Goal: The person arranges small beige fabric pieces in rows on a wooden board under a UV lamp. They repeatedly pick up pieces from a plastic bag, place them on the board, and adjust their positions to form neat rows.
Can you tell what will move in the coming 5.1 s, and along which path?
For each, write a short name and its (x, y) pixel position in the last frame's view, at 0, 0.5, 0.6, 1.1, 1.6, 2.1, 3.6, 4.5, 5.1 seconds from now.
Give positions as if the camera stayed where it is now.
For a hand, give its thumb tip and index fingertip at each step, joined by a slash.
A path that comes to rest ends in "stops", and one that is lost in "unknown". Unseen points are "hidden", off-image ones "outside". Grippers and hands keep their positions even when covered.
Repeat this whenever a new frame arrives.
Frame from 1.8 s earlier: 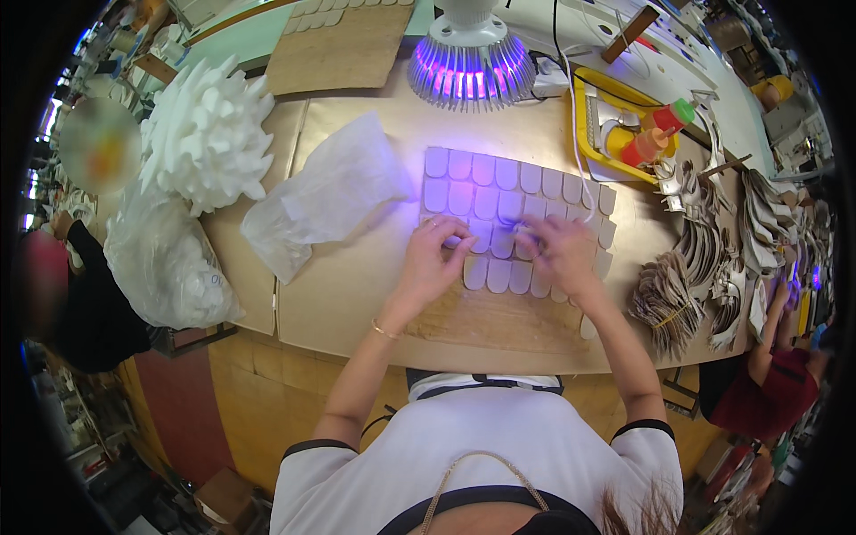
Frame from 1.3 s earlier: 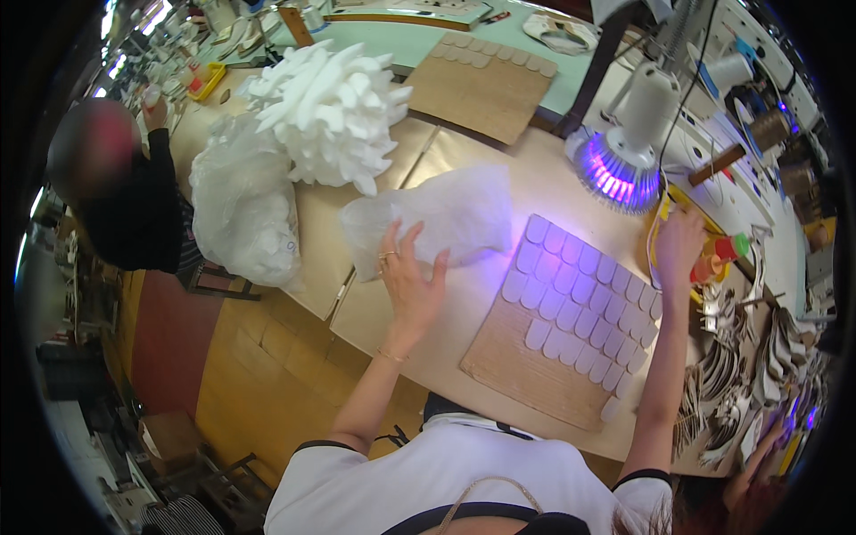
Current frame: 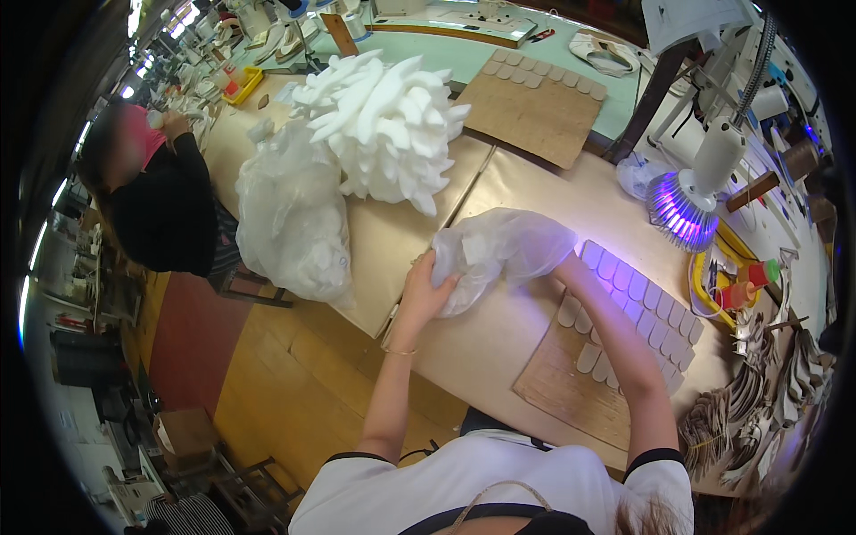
small translucent plastic bag: (498, 250) (496, 274) (496, 260) (515, 252) (529, 257) (525, 288) (502, 233) stops
stack of beige fabric pieces: hidden hidden hidden hidden hidden hidden (555, 240) (584, 378) (551, 413)
small white paper label: hidden hidden hidden hidden hidden hidden hidden (570, 366) (572, 389)
left hand: (452, 270)/(435, 248) (443, 291)/(440, 283) (433, 283)/(434, 278) (434, 248)/(437, 250) (440, 241)/(418, 216) (476, 272)/(468, 245) (442, 219)/(434, 216) (564, 339)/(600, 343) (577, 404)/(594, 375)
right hand: (502, 257)/(500, 239) (510, 284)/(501, 251) (508, 269)/(509, 224) (534, 265)/(532, 229) (556, 269)/(561, 246) (510, 287)/(503, 283) (559, 237)/(557, 230) (577, 407)/(606, 347) (589, 383)/(589, 368)

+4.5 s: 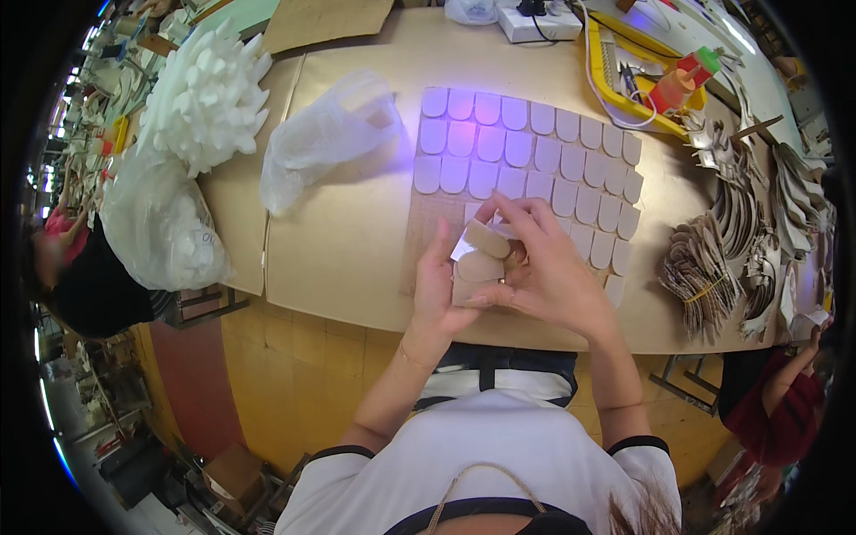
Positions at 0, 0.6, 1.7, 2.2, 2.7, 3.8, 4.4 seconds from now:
stack of beige fabric pieces: (481, 257) (461, 315) (468, 273) (516, 289) (557, 304) (529, 297) hidden
small white paper label: (463, 247) (468, 277) (378, 110) stops
rounded beige fabric piece: hidden hidden (551, 232) (592, 285) (588, 284) (595, 281) (595, 281)
rounded beige fabric piece: hidden hidden hidden hidden hidden (569, 305) (566, 280)
left hand: (438, 217)/(494, 205) (487, 294)/(505, 249) (449, 226)/(463, 228) (557, 314)/(566, 301) (562, 286)/(568, 265) (559, 291)/(556, 293) (549, 308)/(561, 287)
right hand: (477, 299)/(490, 207) (484, 262)/(479, 242) (565, 245)/(566, 228) (589, 311)/(594, 291) (576, 310)/(585, 288) (573, 305)/(579, 297) (574, 281)/(579, 282)

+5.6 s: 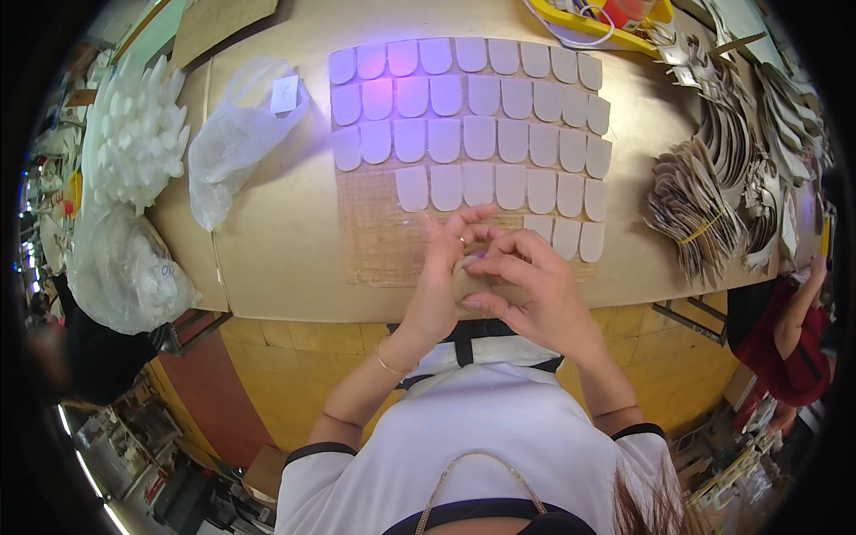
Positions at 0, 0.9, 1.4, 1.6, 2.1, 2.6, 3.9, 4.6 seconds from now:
stack of beige fabric pieces: (471, 281) (486, 276) hidden hidden hidden (429, 266) (432, 280) (431, 277)
rounded beige fabric piece: hidden (509, 269) (507, 238) (507, 231) (503, 233) (503, 223) stops
left hand: (418, 209)/(495, 213) (510, 280)/(506, 230) (507, 269)/(504, 237) (505, 275)/(507, 247) (505, 273)/(507, 242) (377, 213)/(440, 213) (455, 260)/(446, 233) (479, 267)/(474, 235)
right hand: (470, 303)/(476, 274) (524, 253)/(533, 242) (519, 227)/(527, 220) (518, 222)/(525, 218) (510, 223)/(520, 219) (491, 261)/(502, 237) (494, 230)/(506, 223) (489, 224)/(493, 212)

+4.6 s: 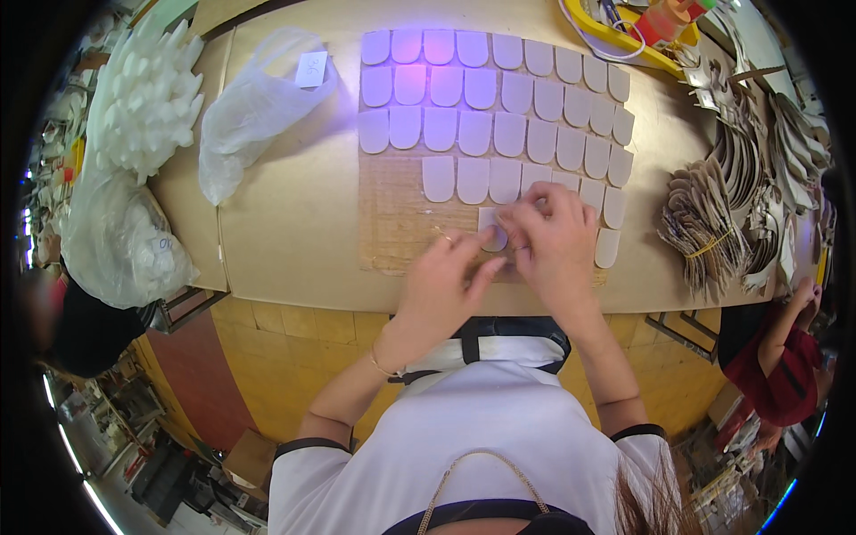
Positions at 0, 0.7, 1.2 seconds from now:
rounded beige fabric piece: hidden (459, 249) (465, 227)
left hand: (495, 264)/(492, 231) (467, 256)/(464, 210) (463, 267)/(464, 241)
right hand: (509, 222)/(513, 210) (476, 245)/(485, 234) (482, 217)/(490, 212)

